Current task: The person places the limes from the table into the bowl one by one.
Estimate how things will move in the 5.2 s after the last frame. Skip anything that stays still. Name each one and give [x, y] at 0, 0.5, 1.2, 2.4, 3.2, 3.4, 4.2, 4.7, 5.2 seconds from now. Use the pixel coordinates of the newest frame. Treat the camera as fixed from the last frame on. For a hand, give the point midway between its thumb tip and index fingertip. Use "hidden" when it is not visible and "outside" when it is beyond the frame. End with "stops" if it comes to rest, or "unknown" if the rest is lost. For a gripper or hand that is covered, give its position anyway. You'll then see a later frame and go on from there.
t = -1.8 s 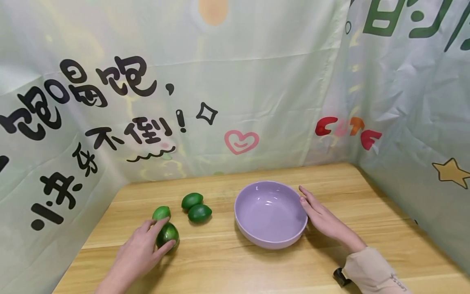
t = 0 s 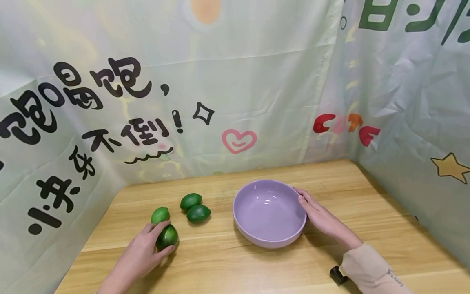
large glossy green lime: [167, 237] [168, 235] [181, 221] [210, 197] [240, 198] [245, 201] [259, 212] [262, 217] [263, 218]
left hand: [176, 236] [177, 235] [190, 219] [220, 197] [251, 200] [256, 202] [269, 215] [272, 220] [273, 219]

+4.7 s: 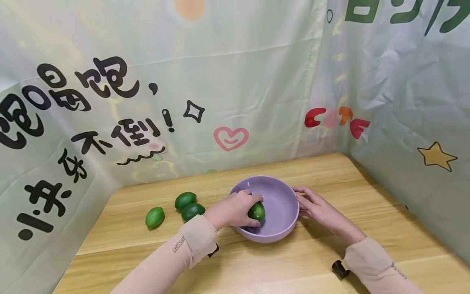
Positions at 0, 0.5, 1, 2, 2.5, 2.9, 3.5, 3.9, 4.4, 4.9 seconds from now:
left hand: [265, 215] [267, 214] [267, 214] [257, 204] [247, 195] [235, 188] [210, 181] [192, 181] [180, 185] [172, 191]

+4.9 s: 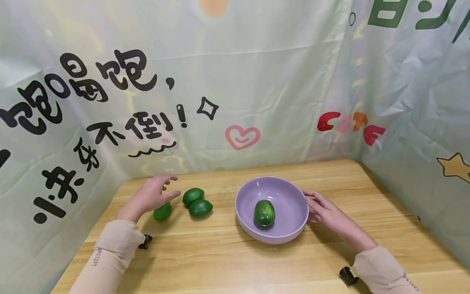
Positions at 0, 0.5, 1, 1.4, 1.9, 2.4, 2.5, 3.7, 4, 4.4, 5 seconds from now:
small bright green lime: [162, 212] [162, 212] [162, 212] [162, 212] [163, 210] [163, 210] [163, 210] [176, 194] [186, 189] [202, 184] [228, 184]
left hand: [182, 186] [177, 194] [172, 201] [171, 205] [171, 208] [170, 210] [170, 210] [185, 194] [195, 189] [211, 185] [238, 186]

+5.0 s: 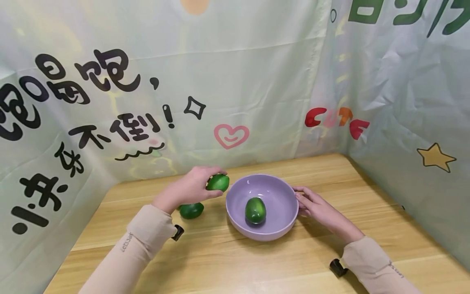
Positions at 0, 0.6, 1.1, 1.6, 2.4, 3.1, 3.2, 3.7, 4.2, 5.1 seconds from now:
small bright green lime: [217, 184] [235, 190] [244, 196] [247, 204] [248, 211] stops
left hand: [228, 185] [245, 192] [253, 200] [254, 209] [259, 213] [237, 188] [233, 187] [216, 186] [206, 195] [200, 206]

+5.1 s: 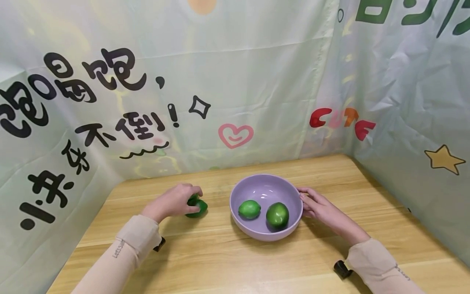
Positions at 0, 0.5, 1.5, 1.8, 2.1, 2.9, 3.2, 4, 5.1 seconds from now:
small dark green lime: [196, 208] [197, 208] [197, 209] [197, 209] [197, 209] [199, 208] [200, 207] [202, 198] [210, 184]
left hand: [204, 205] [204, 210] [204, 213] [204, 213] [204, 214] [205, 213] [206, 211] [208, 203] [218, 187]

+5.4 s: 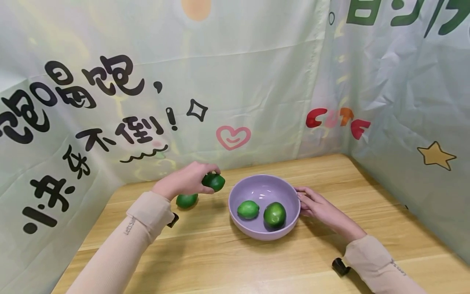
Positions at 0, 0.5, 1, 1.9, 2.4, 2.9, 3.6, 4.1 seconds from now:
small dark green lime: [213, 182] [226, 179] [238, 179] [257, 187] [261, 193] [261, 198] stops
left hand: [221, 185] [233, 183] [245, 183] [264, 190] [267, 197] [267, 202] [266, 201] [266, 198]

